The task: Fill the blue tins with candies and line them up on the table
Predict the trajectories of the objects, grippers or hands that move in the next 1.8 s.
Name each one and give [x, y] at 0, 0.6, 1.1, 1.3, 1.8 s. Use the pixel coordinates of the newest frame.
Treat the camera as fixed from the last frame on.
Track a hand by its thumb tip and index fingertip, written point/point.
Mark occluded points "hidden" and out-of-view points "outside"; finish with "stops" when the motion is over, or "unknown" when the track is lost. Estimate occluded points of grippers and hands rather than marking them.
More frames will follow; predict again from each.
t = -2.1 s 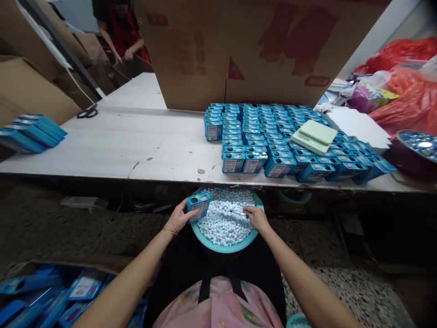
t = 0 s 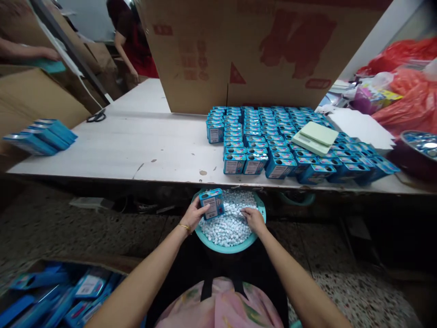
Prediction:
blue candy tin: [212, 203] [207, 208] [204, 205] [206, 206] [201, 205]
narrow metal scoop: [234, 211] [227, 203] [248, 208] [238, 214] [231, 211]
left hand: [210, 205]/[209, 197] [211, 214]/[213, 200] [203, 209]/[202, 198] [205, 207]/[204, 198] [200, 208]/[199, 197]
right hand: [244, 213]/[240, 212] [244, 201]/[239, 202] [262, 206]/[259, 205] [250, 216]/[245, 216] [245, 210]/[241, 210]

